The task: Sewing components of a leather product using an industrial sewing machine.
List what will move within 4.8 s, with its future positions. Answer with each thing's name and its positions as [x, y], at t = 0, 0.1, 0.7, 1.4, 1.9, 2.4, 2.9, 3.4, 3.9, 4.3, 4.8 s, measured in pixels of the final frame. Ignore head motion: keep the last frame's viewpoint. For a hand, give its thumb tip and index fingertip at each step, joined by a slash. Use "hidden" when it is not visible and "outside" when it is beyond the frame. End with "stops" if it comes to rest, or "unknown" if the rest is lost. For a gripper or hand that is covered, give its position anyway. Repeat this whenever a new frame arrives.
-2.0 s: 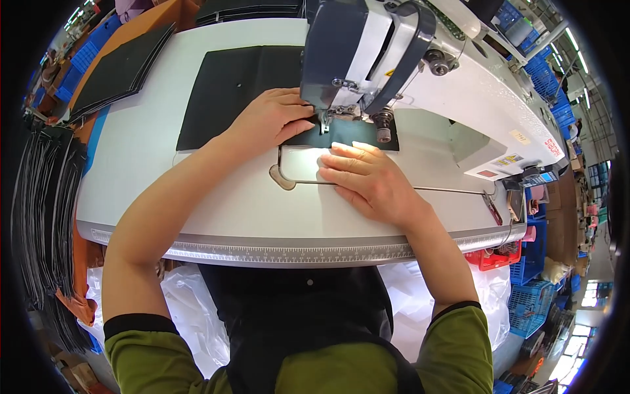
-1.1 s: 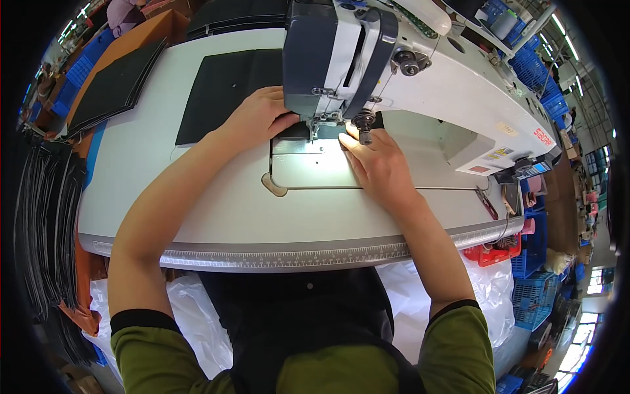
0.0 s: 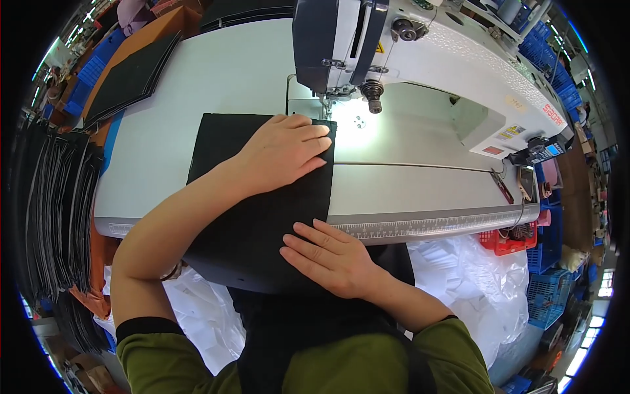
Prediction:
black leather panel: [262, 205] [263, 206] [265, 200] [266, 191] [263, 178] [261, 155] [262, 132] [261, 106] [263, 86] [266, 72] [266, 60]
left hand: [316, 155]/[317, 144] [318, 153]/[320, 140] [317, 145]/[317, 129] [315, 178]/[322, 164] [316, 177]/[321, 166] [315, 181]/[324, 163] [320, 193]/[329, 172] [314, 185]/[324, 163] [312, 160]/[320, 134] [313, 139]/[316, 115] [315, 116]/[311, 99]
right hand: [300, 263]/[287, 252] [306, 260]/[292, 247] [318, 248]/[305, 235] [326, 248]/[316, 232] [330, 245]/[318, 231] [330, 250]/[318, 231] [328, 241]/[324, 227] [323, 228]/[318, 205] stops

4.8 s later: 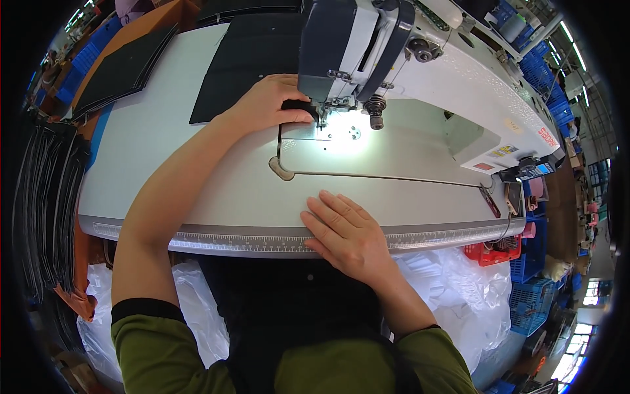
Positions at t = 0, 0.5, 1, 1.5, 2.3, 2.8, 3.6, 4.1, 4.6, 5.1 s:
black leather panel: [262, 61] [262, 65] [255, 38] [131, 66] [123, 69] stops
black leather panel: hidden hidden hidden hidden hidden hidden [160, 212] [155, 212] [160, 204] [164, 195]
white foam sheet: hidden hidden hidden hidden hidden hidden hidden [159, 318] [158, 301] [223, 301]
left hand: [308, 123]/[304, 105] [253, 51]/[253, 55] [211, 1]/outside [103, 89]/[102, 93] unknown
right hand: [310, 239]/[306, 213] [344, 231]/[346, 209] [358, 227]/[354, 213] [364, 223]/[360, 209] [360, 207]/[359, 192] [357, 212]/[354, 197] [238, 225]/[220, 214] [237, 225]/[218, 212] [206, 326]/[176, 305] [268, 309]/[243, 303]

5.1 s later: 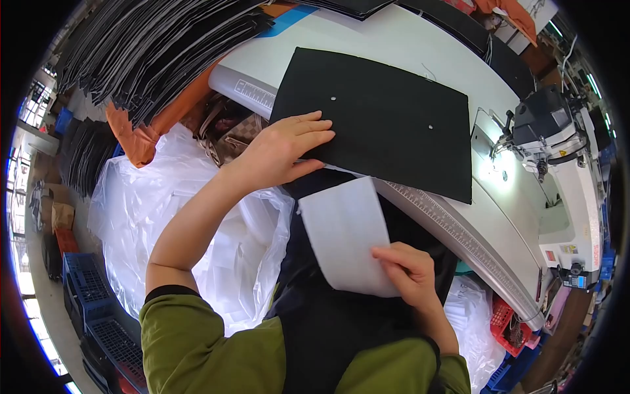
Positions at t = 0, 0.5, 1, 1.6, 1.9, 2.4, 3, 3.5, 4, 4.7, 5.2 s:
black leather panel: [379, 113] [382, 110] [390, 113] [390, 105] [388, 107] [385, 111] [378, 115] [445, 215] [464, 228] [475, 220] [476, 214]
white foam sheet: [348, 236] [346, 210] [326, 182] [326, 163] hidden hidden hidden hidden hidden hidden hidden
left hand: [318, 152]/[328, 134] [323, 154]/[332, 142] [318, 156]/[336, 135] [323, 145]/[343, 121] [323, 119]/[343, 107] [337, 85]/[342, 76] [343, 88]/[342, 71] [435, 190]/[455, 167] [461, 196]/[473, 175] [475, 185]/[481, 162] unknown
right hand: [386, 266]/[373, 248] [375, 213]/[368, 194] [358, 210]/[354, 186] [345, 127]/[345, 106] [350, 111]/[356, 89] [365, 110]/[378, 85] [338, 179]/[334, 151] [484, 202]/[494, 184] [487, 189]/[486, 178] [496, 175]/[489, 163] [505, 180]/[504, 170]

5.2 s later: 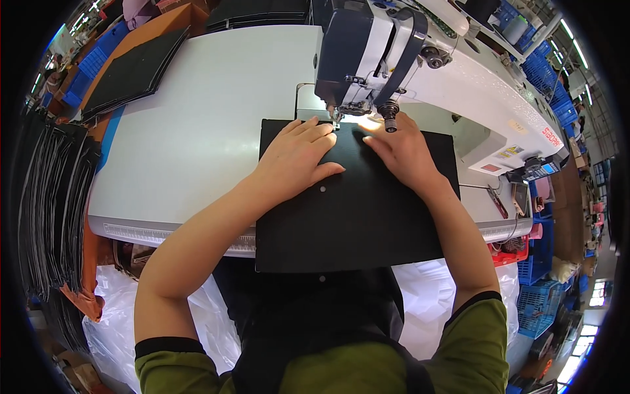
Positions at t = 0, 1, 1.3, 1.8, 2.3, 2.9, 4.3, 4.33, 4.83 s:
black leather panel: [362, 193] [362, 199] [365, 193] [363, 193] [362, 187] [364, 154] [358, 111] [359, 110] [358, 95]
right hand: [373, 137]/[365, 128] [358, 159]/[359, 145] [343, 212]/[338, 194] [351, 240]/[339, 231] [353, 237]/[339, 227] [351, 209]/[336, 194] [355, 158]/[342, 147] [355, 158]/[342, 146] [356, 152]/[344, 139]

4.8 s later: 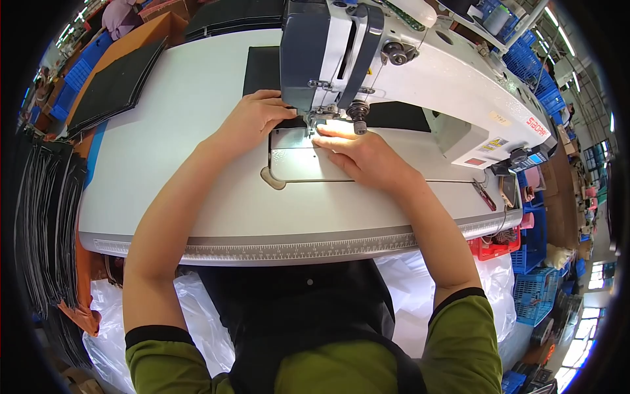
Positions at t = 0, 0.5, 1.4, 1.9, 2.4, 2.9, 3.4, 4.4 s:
black leather panel: [333, 97] [332, 98] [272, 213] [278, 208] [280, 203] [281, 200] [280, 204] [287, 197]
left hand: [281, 121]/[293, 115] [300, 93]/[305, 85] [225, 233]/[219, 226] [310, 186]/[308, 149] [311, 178]/[302, 145] [311, 174]/[303, 143] [310, 181]/[303, 148] [264, 189]/[283, 166]
right hand: [332, 155]/[321, 143] [349, 146]/[340, 133] [344, 153]/[339, 138] [344, 143]/[328, 139] [336, 137]/[330, 135] [356, 124]/[352, 118] [353, 121]/[353, 114] [378, 273]/[391, 255]

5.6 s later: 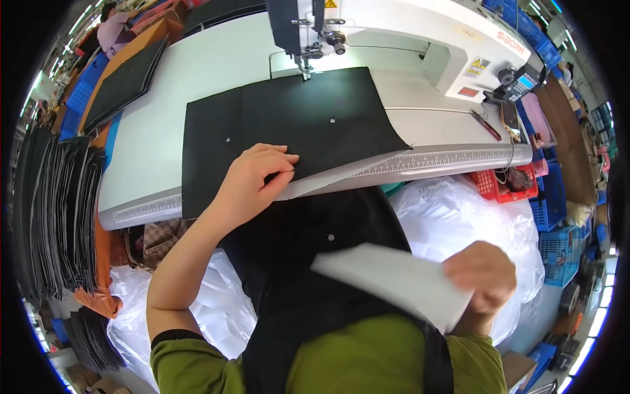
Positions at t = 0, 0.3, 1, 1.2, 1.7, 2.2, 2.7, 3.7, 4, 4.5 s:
black leather panel: [285, 133] [284, 133] [279, 132] [278, 135] [279, 133] [276, 131] [271, 130] [280, 138] [281, 136] [249, 152]
white foam sheet: [396, 281] [355, 277] [380, 246] [397, 233] [318, 234] [309, 226] hidden hidden hidden hidden
white foam sheet: hidden hidden hidden hidden hidden hidden hidden hidden [195, 313] [171, 258]
left hand: [286, 177]/[289, 173] [288, 176]/[291, 175] [292, 179]/[295, 175] [295, 184]/[295, 180] [298, 188]/[304, 179] [285, 190]/[290, 174] [283, 187]/[291, 168] [206, 293]/[201, 294] [214, 301]/[203, 300] [173, 272]/[143, 258]
right hand: [459, 285]/[449, 286] [434, 320]/[426, 320] [442, 292]/[437, 292] [461, 278]/[463, 271] [334, 275]/[321, 275] [333, 206]/[317, 188] [318, 139]/[310, 119] [344, 178]/[350, 162] [347, 177]/[352, 162] [290, 276]/[269, 241]

